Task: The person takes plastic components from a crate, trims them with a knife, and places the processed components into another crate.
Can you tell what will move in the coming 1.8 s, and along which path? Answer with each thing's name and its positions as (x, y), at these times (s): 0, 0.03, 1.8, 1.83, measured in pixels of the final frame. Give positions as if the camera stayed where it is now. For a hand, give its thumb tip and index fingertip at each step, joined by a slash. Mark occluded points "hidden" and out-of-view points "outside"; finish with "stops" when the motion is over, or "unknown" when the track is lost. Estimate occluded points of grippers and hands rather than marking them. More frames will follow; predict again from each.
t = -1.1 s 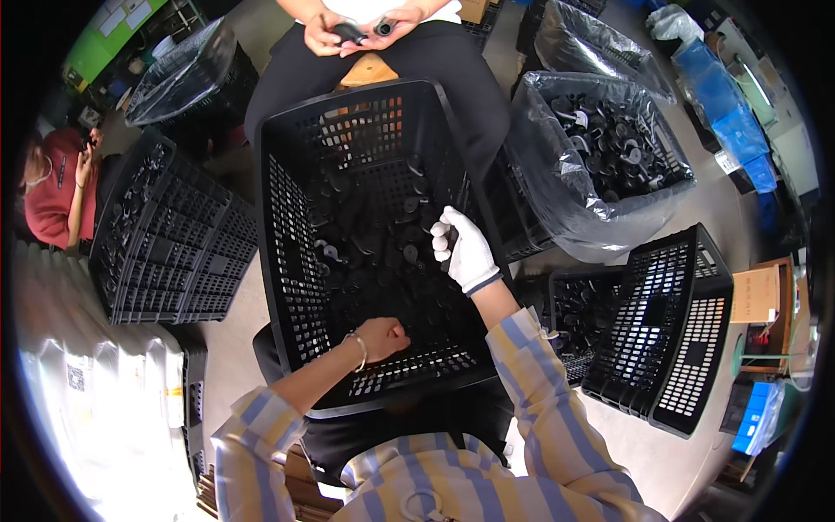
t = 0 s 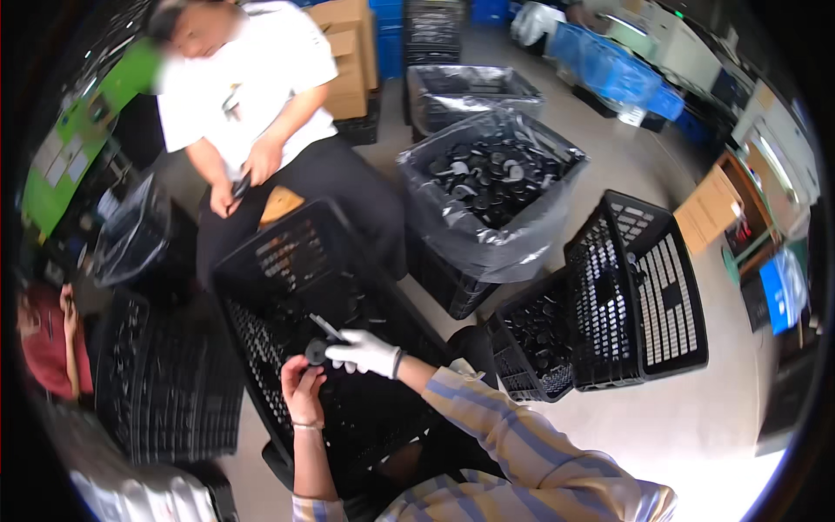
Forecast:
round black plastic component: (317, 351) (319, 353) (334, 361) (335, 360)
left hand: (314, 366)/(304, 352) (316, 370)/(309, 357) (330, 375)/(330, 363) (331, 374)/(331, 362)
right hand: (329, 352)/(332, 355) (331, 353)/(333, 355) (340, 341)/(342, 349) (342, 340)/(344, 348)

